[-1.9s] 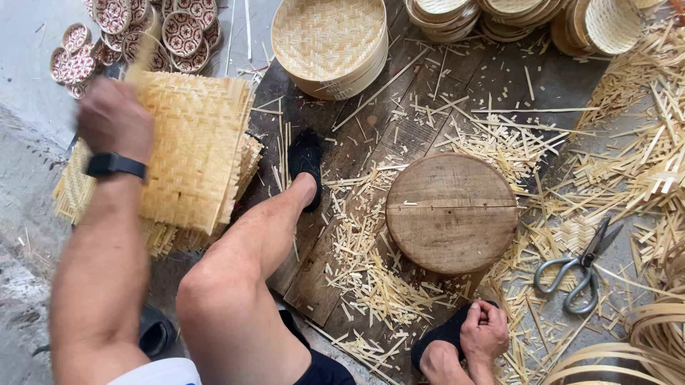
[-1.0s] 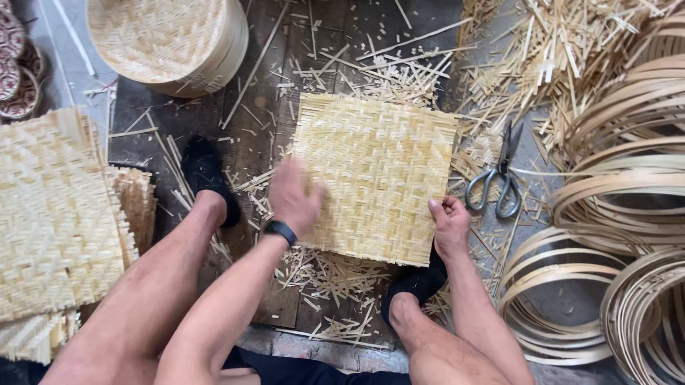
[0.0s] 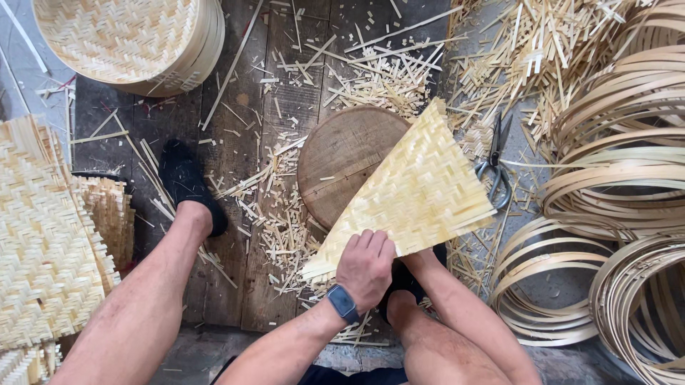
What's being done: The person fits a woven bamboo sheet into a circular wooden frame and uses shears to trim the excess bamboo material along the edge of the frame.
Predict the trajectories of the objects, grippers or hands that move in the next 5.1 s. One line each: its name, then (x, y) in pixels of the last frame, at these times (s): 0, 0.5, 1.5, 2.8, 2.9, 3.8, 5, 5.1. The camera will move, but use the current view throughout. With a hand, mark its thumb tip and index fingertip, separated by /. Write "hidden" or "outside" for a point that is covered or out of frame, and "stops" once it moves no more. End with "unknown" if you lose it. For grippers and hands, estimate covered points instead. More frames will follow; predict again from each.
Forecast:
woven bamboo sheet: (412, 198) (364, 169) (354, 171) stops
bamboo hoop: hidden hidden outside (433, 200) (432, 216) (390, 226) (353, 166) (351, 173)
left hand: (384, 252)/(385, 250) (305, 176)/(296, 169) (448, 284)/(448, 243) (350, 153)/(372, 176) (339, 161)/(356, 184) (304, 167)/(317, 183) (285, 162)/(279, 156) (286, 167)/(280, 158)
right hand: (367, 218)/(372, 188) (364, 212)/(369, 179) outside (479, 306)/(522, 271) (582, 248)/(606, 207) (498, 213)/(466, 209) (421, 174)/(425, 170) (415, 180)/(420, 177)

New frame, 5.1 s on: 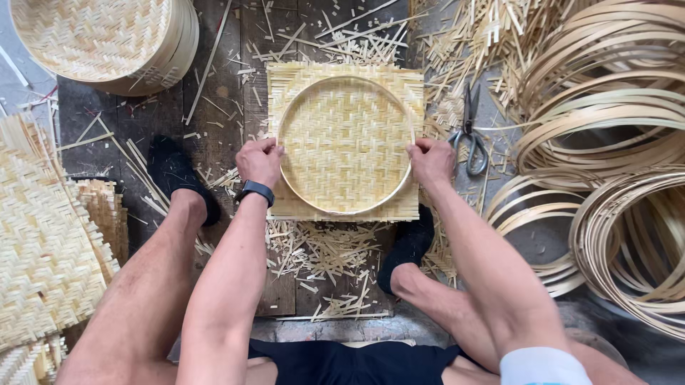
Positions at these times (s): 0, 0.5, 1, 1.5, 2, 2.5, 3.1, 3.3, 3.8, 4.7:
woven bamboo sheet: (345, 142) (345, 142) (345, 142) (345, 142) (347, 126) (359, 125) (357, 148) (351, 152) stops
bamboo hoop: (346, 145) (346, 141) (346, 140) (347, 142) (352, 135) (358, 138) (357, 152) (350, 156) stops
left hand: (279, 146)/(272, 138) (281, 146)/(273, 140) (281, 148)/(274, 143) (283, 147)/(276, 143) (331, 99)/(322, 73) (354, 74)/(356, 70) (362, 83)/(343, 100) (359, 83)/(343, 98) (352, 80)/(339, 94) (303, 98)/(293, 122)
right hand: (410, 146)/(415, 143) (411, 145)/(415, 140) (413, 143)/(418, 139) (413, 145)/(416, 143) (315, 208)/(322, 159) (327, 184)/(334, 157) (382, 81)/(386, 87) (401, 97)/(399, 124) (389, 83)/(392, 99) (397, 80)/(397, 99)

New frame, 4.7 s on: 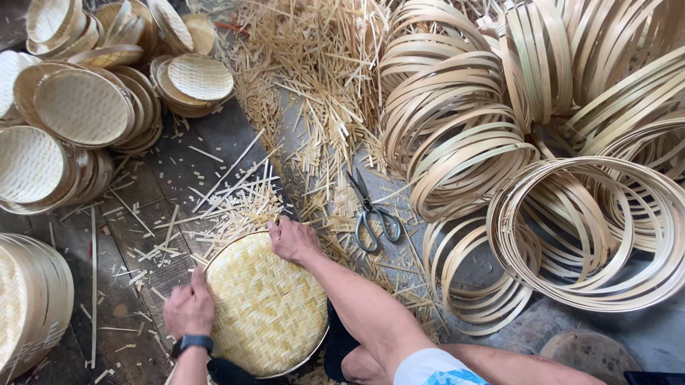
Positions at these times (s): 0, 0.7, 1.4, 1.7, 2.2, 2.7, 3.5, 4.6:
woven bamboo sheet: (264, 304) (260, 294) (268, 304) (260, 294) (279, 311) (267, 320) (260, 325) (258, 333)
bamboo hoop: (264, 305) (261, 298) (268, 306) (260, 294) (279, 312) (267, 321) (260, 324) (258, 333)
round wooden mold: hidden hidden hidden hidden (278, 308) (265, 321) (260, 323) (258, 332)
metal shears: (369, 212) (369, 212) (369, 212) (369, 212) (369, 212) (361, 231) (329, 277) (335, 279)
left hand: (199, 271)/(201, 294) (194, 297)/(187, 305) (186, 319)/(204, 318) (165, 330)/(188, 311) (193, 318)/(203, 311) (299, 291)/(244, 282) (304, 321)/(274, 285) (305, 325)/(262, 307)
right hand: (271, 223)/(282, 233) (325, 240)/(333, 243) (321, 265)/(327, 266) (335, 242)/(324, 257) (340, 265)/(332, 264) (363, 263)/(374, 250) (340, 280)/(348, 272) (347, 284)/(356, 273)

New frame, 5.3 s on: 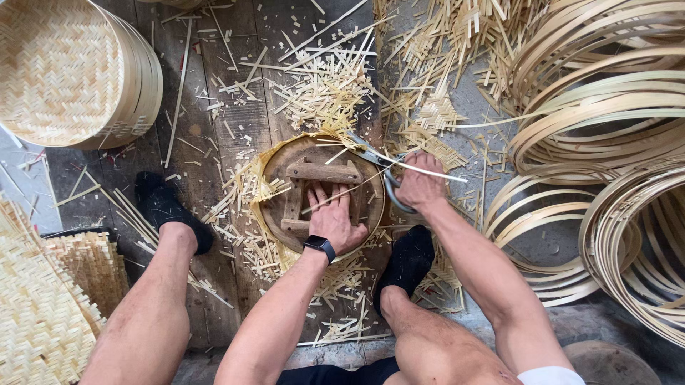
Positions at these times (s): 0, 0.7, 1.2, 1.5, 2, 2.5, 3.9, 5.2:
metal shears: (387, 167) (410, 178) (407, 188) (386, 175) (396, 175) (402, 177) (409, 195) (405, 179)
left hand: (363, 229)/(341, 185) (339, 252)/(348, 202) (358, 210)/(317, 174) (362, 210)/(321, 172) (357, 229)/(336, 177) (342, 245)/(347, 193) (367, 195)/(320, 181) (368, 224)/(331, 185)
right hand: (402, 181)/(414, 170) (423, 182)/(434, 175) (405, 186)/(427, 174) (403, 175)/(414, 174) (414, 177)/(421, 176) (416, 179)/(423, 178) (424, 201)/(430, 203) (418, 182)/(432, 176)

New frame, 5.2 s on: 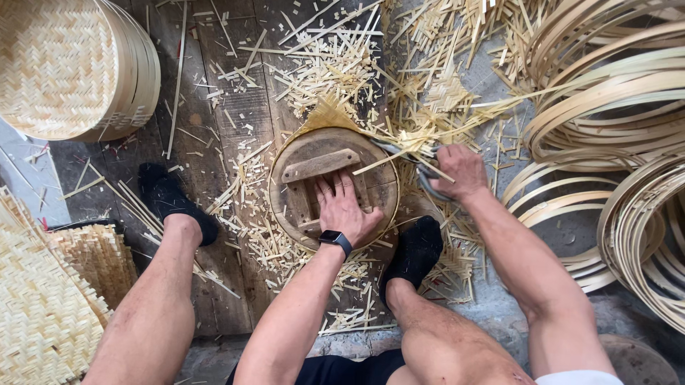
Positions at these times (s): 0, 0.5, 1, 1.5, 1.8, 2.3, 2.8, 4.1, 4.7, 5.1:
round wooden mold: (334, 188) (335, 190) (335, 191) (334, 193) (331, 197) (331, 197) (335, 200) (340, 201) (332, 196) (335, 191)
metal shears: (420, 163) (418, 163) (418, 163) (406, 159) (401, 153) (393, 142) (461, 191) (457, 140) stops
left hand: (381, 210)/(341, 170) (370, 226)/(347, 174) (355, 237)/(352, 184) (340, 246)/(358, 191) (324, 246)/(355, 202) (327, 242)/(357, 204) (350, 231)/(352, 216) (379, 144)/(366, 141) (283, 162)/(278, 164) (275, 210)/(275, 215)
right hand: (433, 166)/(449, 159) (430, 168)/(449, 162) (426, 169)/(441, 156) (422, 177)/(437, 151) (427, 158)/(431, 156) (408, 154)/(425, 152) (462, 209)/(468, 205) (395, 194)/(400, 195) (386, 204)/(397, 202) (386, 202)/(395, 199)

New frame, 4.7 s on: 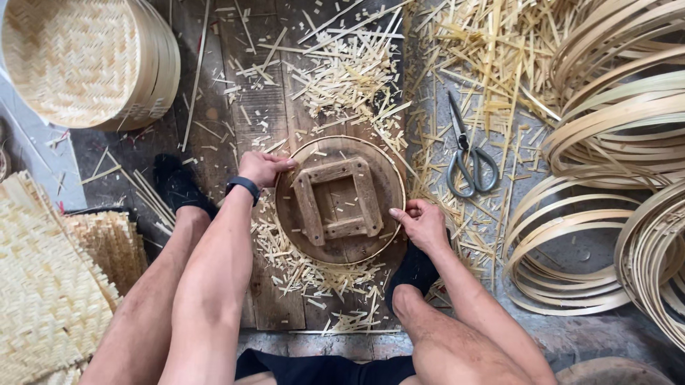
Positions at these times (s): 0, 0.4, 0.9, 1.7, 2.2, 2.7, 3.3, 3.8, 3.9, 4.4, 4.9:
woven bamboo sheet: hidden hidden hidden (310, 174) (323, 155) (327, 165) (340, 151) (47, 44) (32, 46) (44, 48) (54, 46)
bamboo hoop: (340, 200) (340, 198) (355, 170) (343, 175) (323, 155) (327, 165) (340, 151) (47, 44) (32, 46) (44, 48) (54, 46)
round wooden mold: (339, 200) (342, 196) (356, 167) (358, 164) (430, 218) (345, 165) stops
left hand: (292, 163)/(287, 165) (281, 211)/(281, 216) (319, 219)/(318, 225) (316, 203)/(300, 198) (265, 174)/(271, 159) (245, 123)/(252, 139) (392, 217)/(398, 187) (129, 110)/(134, 86) (118, 107)/(113, 81) (129, 108)/(120, 77) (137, 198)/(51, 181)
right hand: (393, 212)/(404, 211) (394, 210)/(403, 207) (410, 200)/(413, 199) (360, 180)/(370, 158) (507, 198)/(461, 175) (431, 206)/(398, 205) (408, 228)/(413, 237) (407, 217)/(414, 225) (408, 216)/(414, 223) stops

